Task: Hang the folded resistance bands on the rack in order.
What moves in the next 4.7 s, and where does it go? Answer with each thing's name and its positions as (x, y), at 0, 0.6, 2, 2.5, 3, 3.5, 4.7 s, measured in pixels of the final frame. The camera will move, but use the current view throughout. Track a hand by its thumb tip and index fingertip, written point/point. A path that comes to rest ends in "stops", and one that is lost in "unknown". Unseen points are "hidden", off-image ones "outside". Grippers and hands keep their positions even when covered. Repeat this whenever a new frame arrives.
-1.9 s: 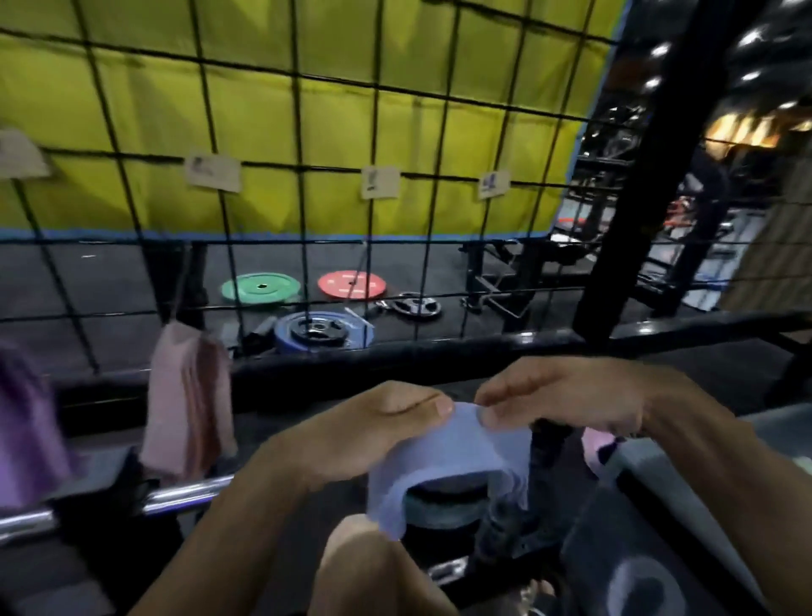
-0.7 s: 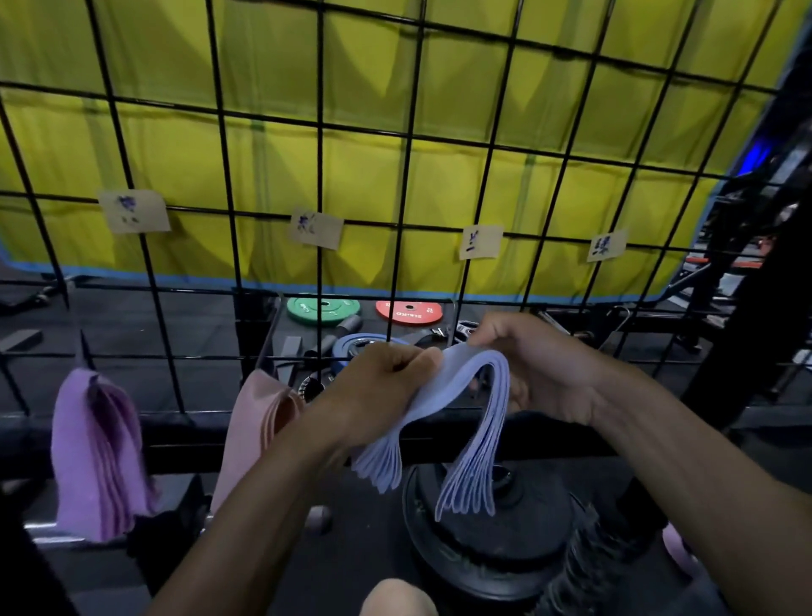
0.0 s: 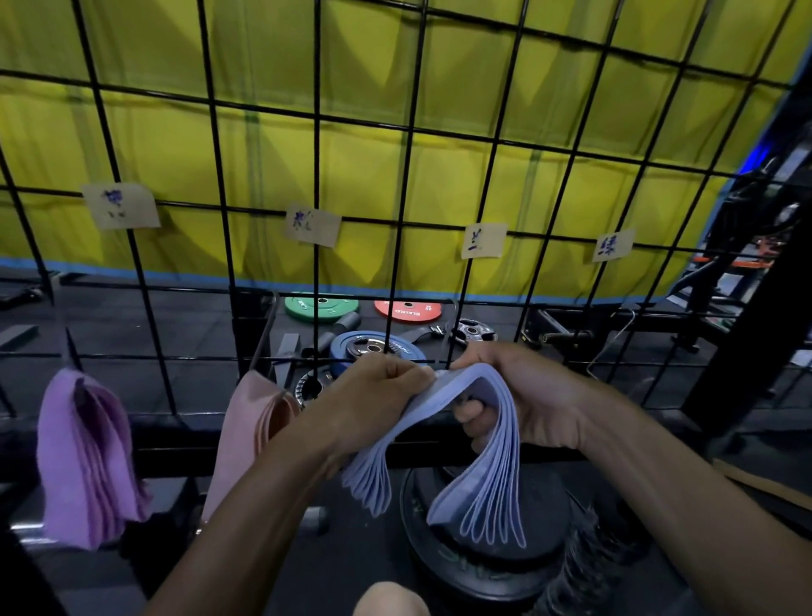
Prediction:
folded blue resistance bands: (459, 391) (478, 395) (433, 423) (429, 452) (430, 476) (439, 458) (441, 458)
left hand: (431, 363)/(407, 410) (459, 373)/(437, 399) (443, 377)/(437, 412) (430, 363)/(448, 422) (435, 382)/(449, 408) (427, 386)/(447, 422) (462, 423)/(443, 390)
right hand: (451, 371)/(455, 391) (439, 376)/(458, 387) (468, 420)/(445, 382) (470, 419)/(454, 394) (466, 428)/(447, 419) (484, 425)/(462, 435) (461, 431)/(467, 431)

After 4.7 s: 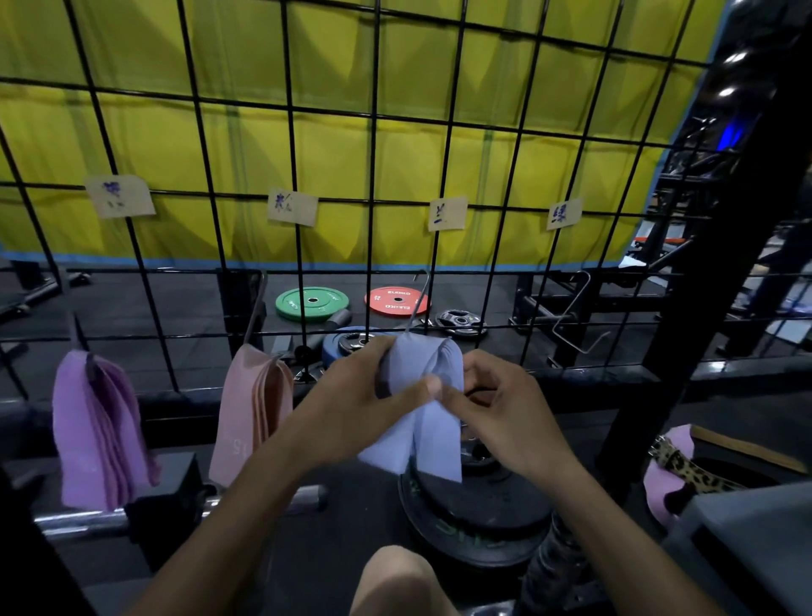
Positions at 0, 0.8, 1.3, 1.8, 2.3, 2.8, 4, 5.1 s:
folded blue resistance bands: (419, 406) (414, 417) (408, 411) (412, 404) (396, 397) stops
folded green resistance bands: hidden hidden hidden hidden outside outside outside (630, 349)
left hand: (435, 373)/(420, 350) (395, 383)/(414, 370) (395, 369)/(395, 381) (400, 391)/(392, 355) (683, 511)/(687, 498) outside (743, 450)/(762, 452) (600, 318)/(571, 299)
right hand: (437, 386)/(443, 386) (430, 400)/(431, 379) (425, 400)/(430, 379) (442, 442)/(465, 423) (724, 495)/(723, 497) outside outside (631, 303)/(640, 330)

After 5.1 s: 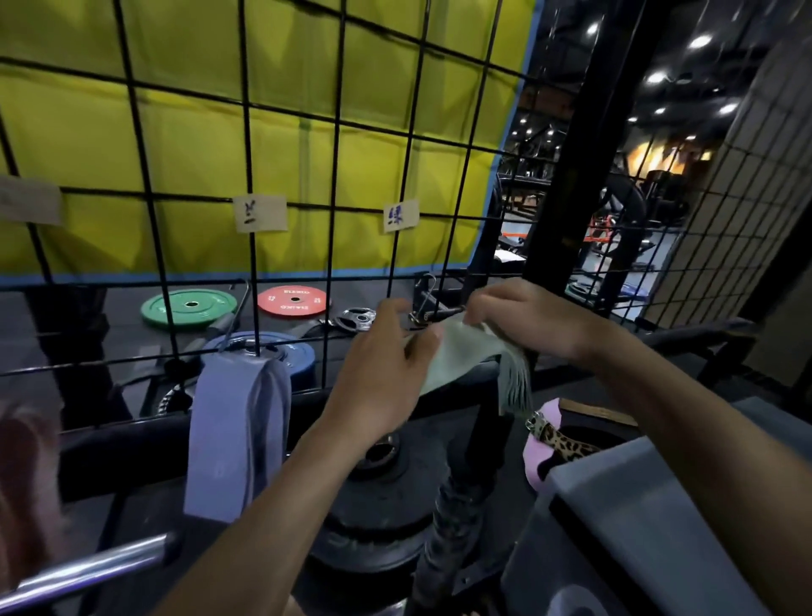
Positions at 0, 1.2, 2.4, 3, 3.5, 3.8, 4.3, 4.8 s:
folded green resistance bands: (467, 353) (442, 359) (428, 373) (430, 394) (425, 403) (430, 406) (422, 407) (423, 402)
left hand: (438, 324)/(417, 304) (415, 330)/(423, 356) (452, 323)/(432, 356) (424, 339)/(438, 356) (418, 348)/(436, 362) (420, 358)/(437, 367) (402, 426)/(411, 416) (405, 446)/(410, 448)
right hand: (463, 308)/(475, 334) (443, 335)/(436, 352) (431, 329)/(421, 358) (450, 362)/(431, 326) (439, 371)/(436, 345) (451, 392)/(444, 377) (434, 424)/(445, 375) (438, 444)/(459, 390)

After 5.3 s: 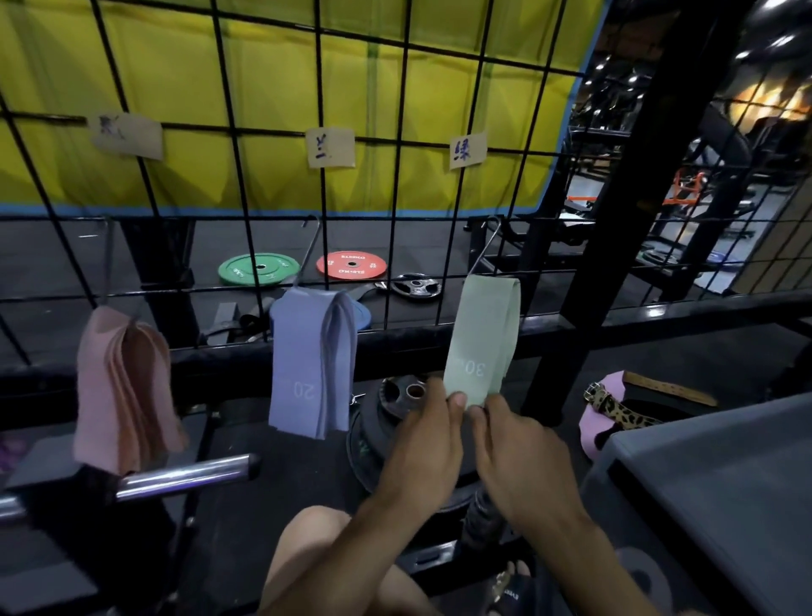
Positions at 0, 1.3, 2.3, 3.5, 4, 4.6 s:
left hand: (460, 391)/(457, 401) (263, 417)/(269, 428) (26, 464)/(48, 451) outside outside/(79, 465) (449, 382)/(465, 409)
right hand: (471, 406)/(479, 425) (302, 414)/(312, 449) (78, 451)/(141, 467) outside (174, 430)/(166, 445) (499, 378)/(476, 381)

